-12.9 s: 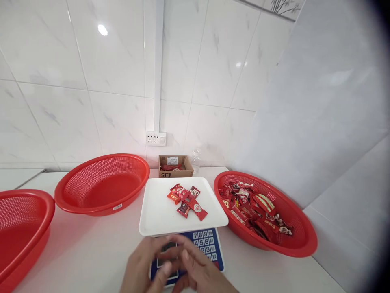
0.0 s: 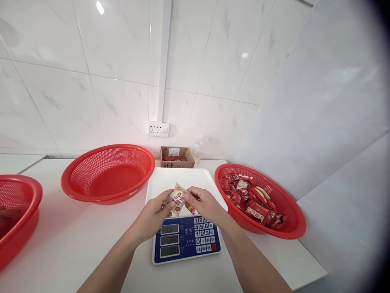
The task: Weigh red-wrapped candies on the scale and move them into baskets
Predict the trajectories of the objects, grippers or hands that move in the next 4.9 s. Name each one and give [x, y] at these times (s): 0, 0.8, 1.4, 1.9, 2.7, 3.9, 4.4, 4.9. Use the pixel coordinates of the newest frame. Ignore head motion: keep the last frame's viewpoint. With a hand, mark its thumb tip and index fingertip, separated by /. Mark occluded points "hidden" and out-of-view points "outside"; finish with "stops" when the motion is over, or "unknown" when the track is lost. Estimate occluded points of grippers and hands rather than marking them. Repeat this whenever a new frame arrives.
cream snack packet with red print: [177, 199] [178, 199] [178, 207] [187, 213] [183, 187] [173, 180] [179, 180] [179, 180]
small red and yellow candy: [191, 208] [194, 214] hidden hidden [196, 201] hidden [191, 188] [191, 188]
left hand: [177, 200]/[180, 193] [173, 201]/[170, 183] [172, 200]/[168, 200] [171, 207]/[166, 213] [168, 195]/[159, 176] [171, 203]/[168, 182] [173, 203]/[170, 183] [174, 206]/[173, 187]
right hand: [183, 194]/[185, 203] [193, 195]/[192, 208] [191, 208]/[190, 212] [193, 217]/[188, 223] [188, 187]/[189, 195] [175, 193]/[171, 182] [227, 186]/[229, 186] [228, 193]/[229, 192]

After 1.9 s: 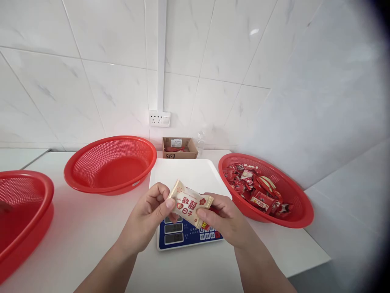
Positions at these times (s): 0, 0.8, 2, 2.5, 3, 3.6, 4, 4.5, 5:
cream snack packet with red print: [190, 204] [186, 177] [176, 171] [182, 171] stops
small red and yellow candy: hidden [199, 191] hidden [193, 178] stops
red candy with gold figure: hidden hidden hidden hidden hidden hidden [203, 181] [178, 190] [171, 183]
red candy with white round logo: hidden hidden hidden hidden hidden hidden [209, 186] [191, 195] [196, 180]
left hand: [172, 199]/[167, 205] [169, 186]/[160, 167] [174, 194]/[170, 173] [175, 194]/[171, 174] [177, 197]/[175, 178] [177, 200]/[178, 182] [189, 204]/[187, 184] [176, 191]/[180, 181] [171, 194]/[175, 189]
right hand: [197, 209]/[191, 214] [191, 178]/[192, 185] [177, 183]/[174, 173] [231, 175]/[233, 176] [232, 183]/[233, 182] [243, 167]/[246, 165] [199, 187]/[198, 174] [187, 198]/[181, 178] [197, 185]/[190, 178]

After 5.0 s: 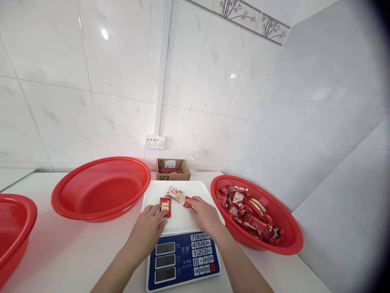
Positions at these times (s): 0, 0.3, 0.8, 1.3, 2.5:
red candy with white round logo: [190, 203] [187, 206] [192, 205] [177, 218] [188, 206]
left hand: [164, 219]/[169, 213] [167, 222]/[172, 215] [168, 220]/[168, 211] [169, 222]/[170, 210] [175, 228]/[174, 211]
right hand: [190, 209]/[184, 201] [186, 210]/[179, 204] [189, 207]/[183, 200] [182, 207]/[179, 195] [190, 213]/[185, 201]

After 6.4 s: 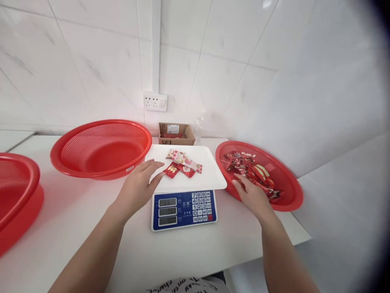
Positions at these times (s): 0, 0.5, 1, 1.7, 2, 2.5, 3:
red candy with gold figure: [172, 170] [172, 170] [172, 170] [171, 171] [153, 167] [120, 161] [120, 161]
long pink floral packet: [185, 160] [185, 160] [185, 160] [185, 160] [185, 160] [189, 163] [132, 138]
left hand: [163, 173]/[164, 165] [133, 176]/[129, 165] [89, 171]/[91, 171] [167, 173]/[174, 169] [134, 151]/[142, 150] [177, 162]/[186, 161] [122, 139]/[132, 137]
right hand: [235, 180]/[234, 175] [235, 182]/[233, 184] stops

